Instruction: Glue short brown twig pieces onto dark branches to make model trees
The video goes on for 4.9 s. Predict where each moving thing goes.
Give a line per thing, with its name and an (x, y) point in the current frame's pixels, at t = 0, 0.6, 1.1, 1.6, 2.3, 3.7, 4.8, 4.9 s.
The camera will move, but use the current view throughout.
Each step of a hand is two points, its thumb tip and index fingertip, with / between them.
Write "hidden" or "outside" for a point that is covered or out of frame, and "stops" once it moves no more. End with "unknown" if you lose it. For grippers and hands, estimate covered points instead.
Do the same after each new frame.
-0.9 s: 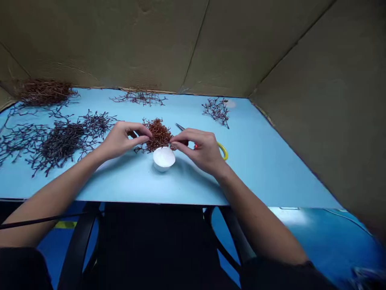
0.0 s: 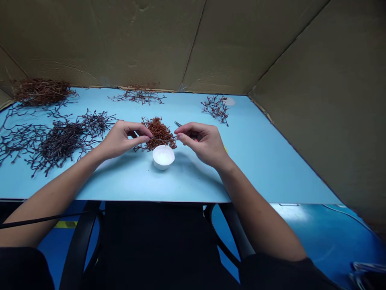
dark forked branch: hidden hidden hidden hidden (174, 166) (176, 156) (163, 146) (164, 145)
left hand: (151, 138)/(152, 139) (150, 140)/(151, 141) (149, 139)/(150, 140) (150, 135)/(151, 136) (149, 175)/(167, 175) (154, 170)/(161, 168) (149, 144)/(153, 145) (150, 142)/(153, 144)
right hand: (176, 135)/(174, 135) (172, 132)/(170, 133) (170, 129)/(167, 131) (173, 129)/(170, 127) (193, 170)/(182, 164) (195, 159)/(187, 158) (179, 151)/(172, 151) (182, 152)/(174, 152)

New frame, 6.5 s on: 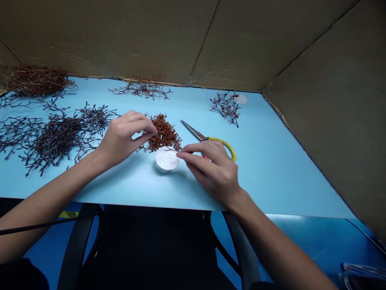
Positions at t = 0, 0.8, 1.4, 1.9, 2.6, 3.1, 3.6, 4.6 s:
dark forked branch: (169, 150) (165, 147) (171, 133) (197, 95) (184, 102) (180, 90) (174, 99) (159, 109)
short brown twig piece: hidden hidden hidden hidden (148, 121) (157, 107) (165, 116) (162, 118)
left hand: (154, 130)/(156, 136) (142, 133)/(144, 136) (148, 116)/(151, 117) (142, 117)/(145, 118) (146, 122)/(146, 126) (161, 111)/(156, 114) (165, 114)/(160, 121) (167, 121)/(160, 130)
right hand: (187, 155)/(177, 156) (174, 149)/(168, 149) (178, 135)/(173, 133) (195, 110)/(195, 110) (187, 119)/(185, 118) (181, 107)/(180, 110) (176, 113)/(177, 117) (173, 122)/(173, 124)

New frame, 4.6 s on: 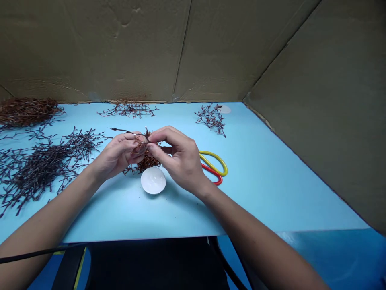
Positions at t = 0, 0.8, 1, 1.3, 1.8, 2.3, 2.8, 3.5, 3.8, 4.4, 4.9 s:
dark forked branch: (134, 133) (137, 132) (145, 126) (158, 118) (155, 122) (151, 128) (151, 129) (148, 132) (147, 135) (147, 137) (159, 125)
short brown twig piece: (138, 141) (145, 141) (146, 138) (141, 137) (142, 135) (137, 129) (140, 133) (140, 134) (141, 136) (142, 136) (139, 132)
left hand: (143, 144)/(138, 153) (145, 142)/(142, 149) (146, 140)/(143, 147) (144, 138)/(140, 145) (146, 136)/(142, 144) (143, 131)/(138, 137) (147, 134)/(141, 143) (145, 138)/(139, 147) (146, 138)/(138, 149) (146, 138)/(142, 148) (148, 134)/(142, 143)
right hand: (149, 144)/(149, 147) (150, 142)/(150, 144) (151, 139)/(153, 140) (161, 129)/(162, 134) (159, 132)/(159, 139) (160, 137)/(159, 142) (162, 139)/(161, 145) (161, 142)/(161, 149) (162, 142)/(161, 150) (161, 143)/(159, 150) (168, 134)/(167, 141)

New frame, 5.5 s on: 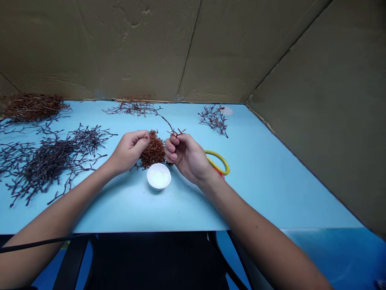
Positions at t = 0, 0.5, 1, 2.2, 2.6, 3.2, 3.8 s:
dark forked branch: (169, 126) (164, 123) (159, 131) (168, 122) (165, 125) (161, 127) (163, 139)
left hand: (150, 141)/(143, 148) (152, 140)/(137, 149) (149, 135)/(127, 148) (152, 141)/(151, 132) (149, 138)/(148, 138) (150, 130)/(143, 127) (149, 139)/(138, 137)
right hand: (173, 136)/(179, 144) (170, 130)/(169, 145) (173, 135)/(169, 149) (174, 128)/(174, 136) (173, 129)/(172, 136) (178, 133)/(175, 136) (177, 146)/(172, 148)

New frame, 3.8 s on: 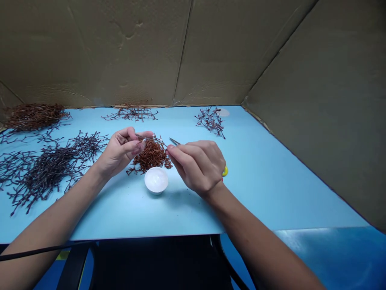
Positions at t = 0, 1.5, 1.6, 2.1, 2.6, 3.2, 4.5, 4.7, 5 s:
dark forked branch: (158, 143) (154, 143) (154, 143) (155, 145) (156, 146) (165, 134) (157, 143) stops
left hand: (144, 143)/(134, 142) (149, 145)/(138, 144) (150, 146)/(139, 145) (150, 149)/(139, 149) (154, 150)/(142, 149) (142, 152)/(144, 152) (154, 143)/(152, 148) stops
right hand: (172, 150)/(167, 151) (164, 153)/(156, 153) (165, 153)/(157, 151) (166, 150)/(159, 150) (166, 151)/(160, 152) (166, 138)/(168, 143) (159, 147)/(164, 153) stops

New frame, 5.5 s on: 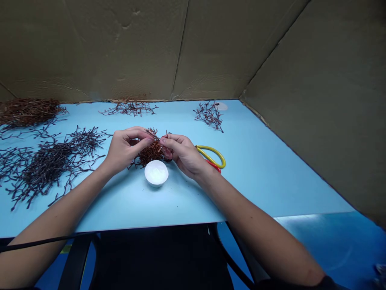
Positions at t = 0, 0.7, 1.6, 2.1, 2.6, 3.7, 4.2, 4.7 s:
dark forked branch: (156, 138) (157, 137) (158, 138) (159, 139) (159, 139) (204, 123) (224, 123) (222, 123)
left hand: (152, 139)/(153, 142) (152, 139)/(153, 144) (152, 140)/(153, 145) (153, 142)/(153, 146) (153, 143)/(154, 146) (137, 128)/(137, 114) (125, 122)/(116, 115) (133, 128)/(129, 117)
right hand: (158, 139)/(164, 148) (157, 140)/(162, 147) (158, 141)/(161, 145) (158, 141)/(161, 147) (157, 142)/(161, 147) (203, 124)/(205, 128) (225, 117)/(227, 114) (201, 118)/(194, 112)

